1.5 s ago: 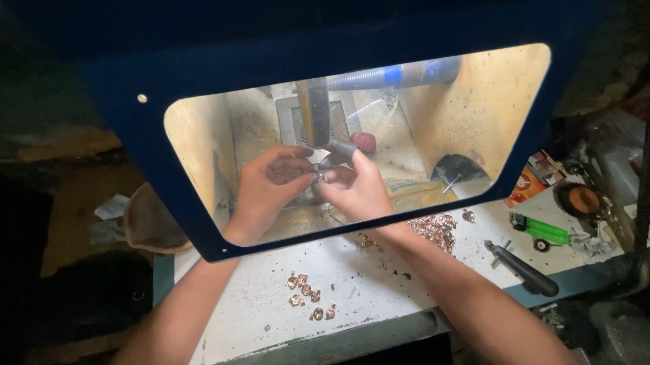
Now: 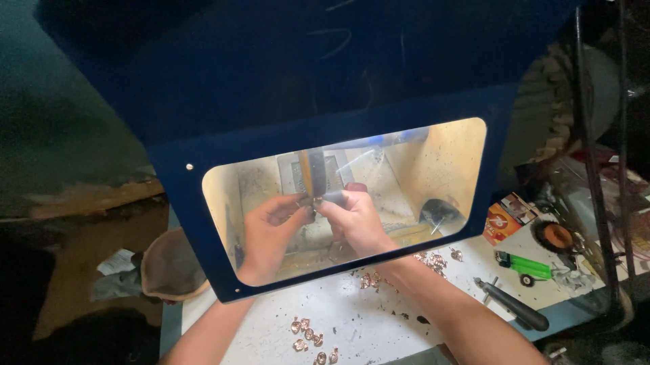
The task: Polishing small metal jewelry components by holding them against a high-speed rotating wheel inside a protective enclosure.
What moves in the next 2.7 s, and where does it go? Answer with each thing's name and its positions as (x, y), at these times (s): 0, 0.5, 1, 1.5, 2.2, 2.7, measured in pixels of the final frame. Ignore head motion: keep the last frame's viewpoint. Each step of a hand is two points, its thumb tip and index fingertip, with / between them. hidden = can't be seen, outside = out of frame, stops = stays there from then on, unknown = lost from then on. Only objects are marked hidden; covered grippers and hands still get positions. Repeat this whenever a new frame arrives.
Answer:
small metal jewelry piece: (313, 204) (318, 204) (310, 202) (311, 203) (311, 216) (315, 225)
left hand: (312, 209)/(306, 191) (315, 212)/(307, 199) (306, 208)/(297, 193) (306, 210)/(299, 195) (306, 222)/(301, 212) (311, 231)/(315, 218)
right hand: (312, 201)/(330, 221) (311, 204)/(329, 224) (304, 200)/(323, 220) (305, 200)/(324, 222) (306, 220)/(319, 239) (315, 228)/(314, 238)

